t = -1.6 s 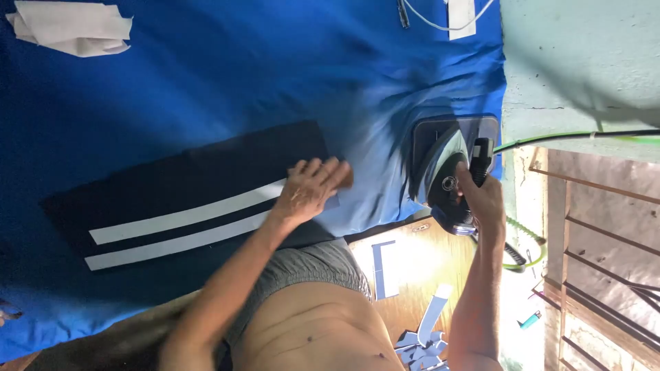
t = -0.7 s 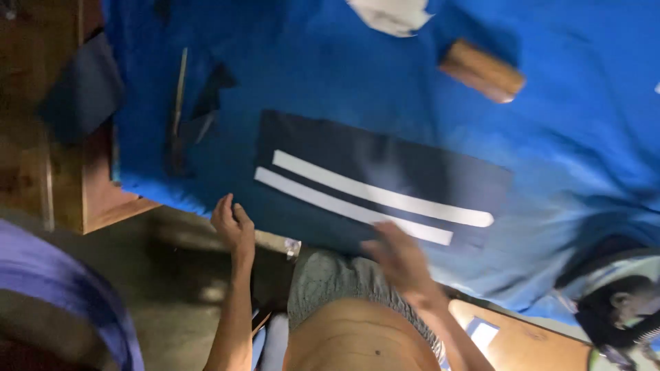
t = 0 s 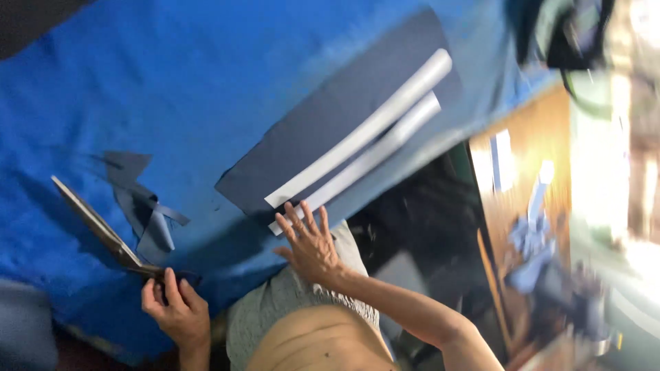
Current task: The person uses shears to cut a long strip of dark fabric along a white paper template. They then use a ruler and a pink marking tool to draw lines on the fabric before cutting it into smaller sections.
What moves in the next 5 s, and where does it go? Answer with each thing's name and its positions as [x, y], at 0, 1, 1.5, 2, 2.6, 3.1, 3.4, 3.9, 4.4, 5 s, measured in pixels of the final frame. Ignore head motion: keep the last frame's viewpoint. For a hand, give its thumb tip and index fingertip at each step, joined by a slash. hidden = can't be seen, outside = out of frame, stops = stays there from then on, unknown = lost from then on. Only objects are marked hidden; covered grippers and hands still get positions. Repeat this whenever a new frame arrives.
large tailor's shears: [122, 250] hidden hidden [114, 253] [190, 291] [202, 278] [201, 281] [201, 279] [210, 274] [220, 267]
dark navy fabric panel: [335, 129] [322, 114] [301, 124] [300, 123] [279, 157] [276, 162] [274, 162] [271, 164] [275, 160] [275, 156]
right hand: [276, 250]/[277, 216] [275, 224]/[272, 238] [287, 227]/[278, 237] [270, 238]/[256, 243] [266, 246]/[261, 250] [266, 245]/[260, 252] [265, 245]/[260, 252] [268, 245]/[264, 247] [276, 239]/[273, 248] [276, 237]/[272, 247]

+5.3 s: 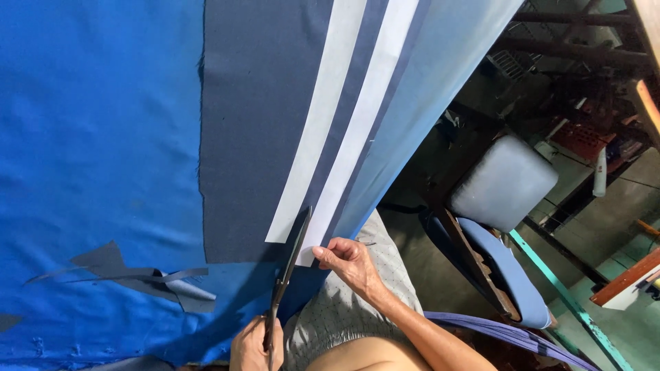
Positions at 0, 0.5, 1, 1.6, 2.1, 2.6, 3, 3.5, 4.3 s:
large tailor's shears: [282, 281] [287, 272] [294, 260] [301, 246] [311, 232] [319, 215] [322, 209] [328, 190] [341, 160]
dark navy fabric panel: [278, 118] [281, 108] [282, 98] [285, 80] [287, 70] [292, 51] [293, 49] [294, 45] [297, 38]
left hand: [277, 320]/[277, 326] [284, 309]/[283, 319] [295, 296]/[293, 307] [302, 281]/[301, 289] [315, 264]/[311, 278] [321, 254]/[320, 266] [323, 245]/[321, 253] [332, 225]/[333, 244] [350, 196]/[346, 209]
right hand: [316, 250]/[320, 261] [317, 249]/[323, 263] [343, 213]/[337, 215] [353, 189]/[353, 194] [353, 187]/[354, 194] [387, 127]/[377, 132] [392, 102]/[387, 111] [391, 101]/[388, 112] [423, 23]/[419, 38]

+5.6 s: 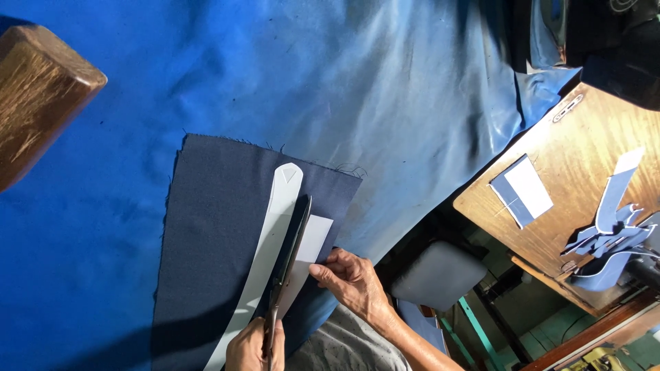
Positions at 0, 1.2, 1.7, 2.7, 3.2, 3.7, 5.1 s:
large tailor's shears: [278, 286] [231, 333] [241, 364] [241, 366] [210, 347] [193, 357] outside
dark navy fabric panel: [232, 253] [217, 264] [217, 264] [217, 264] [217, 264] [217, 264] [234, 303]
navy strip with square-ended white template: hidden [297, 304] outside outside [438, 268] [532, 267] [532, 267]
left hand: [280, 323]/[275, 337] outside outside outside outside outside outside
right hand: [312, 269]/[323, 275] [316, 286]/[304, 267] outside outside [640, 204]/[639, 186] [557, 283]/[554, 276] outside

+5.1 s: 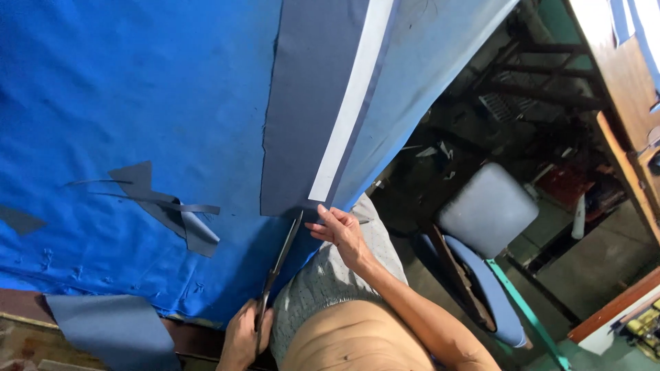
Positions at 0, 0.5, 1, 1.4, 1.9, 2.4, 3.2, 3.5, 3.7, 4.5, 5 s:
large tailor's shears: [272, 275] [280, 261] [283, 259] [281, 258] [284, 250] [288, 238] [299, 212] [301, 208] [306, 197] [315, 176] [324, 151]
dark navy fabric panel: [315, 103] [313, 112] [314, 112] [313, 111] [311, 107] [313, 99] [312, 81] [315, 66] [320, 53] [323, 26] [323, 22]
left hand: [270, 312]/[264, 316] [276, 296]/[272, 302] [279, 296]/[278, 294] [276, 292]/[271, 305] [281, 284]/[279, 295] [287, 273]/[283, 287] [301, 249]/[299, 259] [303, 243]/[300, 256] [309, 233]/[305, 244] [321, 209]/[317, 222] [332, 184]/[329, 194]
right hand: [320, 208]/[332, 228] [316, 212]/[320, 223] [316, 212]/[321, 224] [319, 210]/[323, 224] [331, 196]/[325, 203] [328, 197]/[329, 208] [327, 199]/[327, 207] [337, 178]/[337, 191] [361, 131]/[354, 135] [360, 116]/[359, 126] [362, 113]/[361, 127]

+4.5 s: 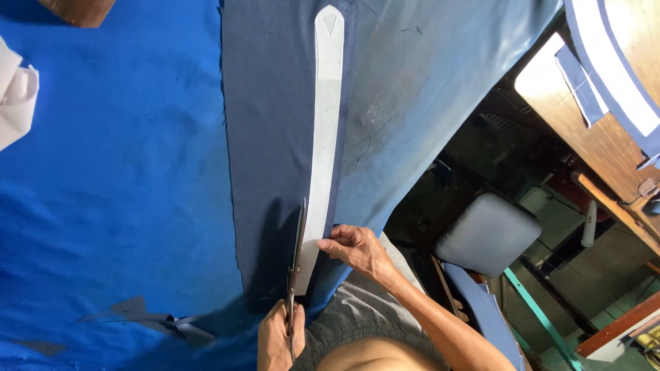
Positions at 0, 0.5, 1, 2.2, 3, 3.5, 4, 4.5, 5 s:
large tailor's shears: [294, 270] [300, 245] [302, 235] [307, 184] [310, 150] [308, 123] [180, 236] [201, 297] [201, 297]
dark navy fabric panel: [278, 155] [278, 152] [279, 151] [280, 158] [278, 162] [268, 179] stops
navy strip with pointed white template: hidden hidden hidden hidden hidden [332, 126] [330, 256] [389, 304] [400, 209]
left hand: [299, 307]/[298, 318] [307, 287]/[306, 292] [309, 281]/[305, 293] [318, 241]/[315, 255] [321, 214]/[318, 236] [315, 198]/[308, 225] [223, 258]/[216, 283] [279, 295]/[251, 279] [295, 265]/[285, 257]
right hand: [320, 244]/[322, 245] [320, 243]/[324, 248] [332, 206]/[329, 215] [337, 155]/[335, 158] [338, 151]/[336, 159] [340, 146]/[345, 160] [334, 251]/[316, 263] [466, 274]/[432, 254] [559, 224]/[534, 216]

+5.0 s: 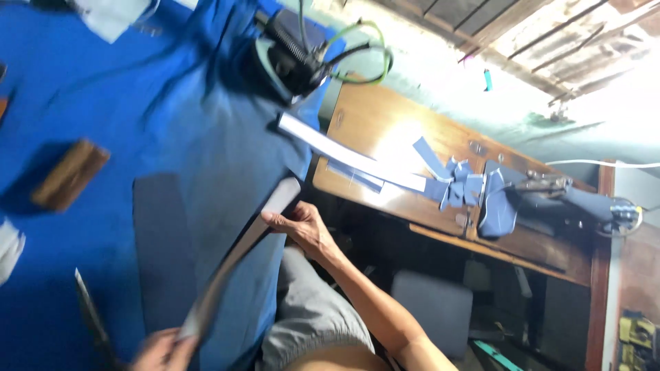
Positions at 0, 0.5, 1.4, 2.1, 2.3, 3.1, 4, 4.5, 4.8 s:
large tailor's shears: [95, 325] [95, 325] [95, 325] [95, 325] [95, 325] [95, 325] [101, 337] [109, 362] [167, 363]
navy strip with square-ended white template: [351, 158] [351, 158] [300, 171] [150, 196] [159, 195] [213, 221] [275, 181] [289, 269] [284, 286]
navy strip with pointed white template: [237, 253] [145, 112] stops
left hand: [194, 333]/[186, 331] [119, 101]/[106, 91] [289, 167]/[288, 175] [54, 202]/[68, 207] [62, 203]/[74, 208] [167, 191]/[200, 206] outside outside outside
right hand: [264, 216]/[268, 220] [272, 150]/[275, 144] [305, 145]/[304, 161] [314, 177]/[286, 172] [317, 169]/[288, 162] [249, 149]/[228, 134] [270, 164]/[259, 162] [298, 264]/[286, 255] [295, 277]/[285, 274]

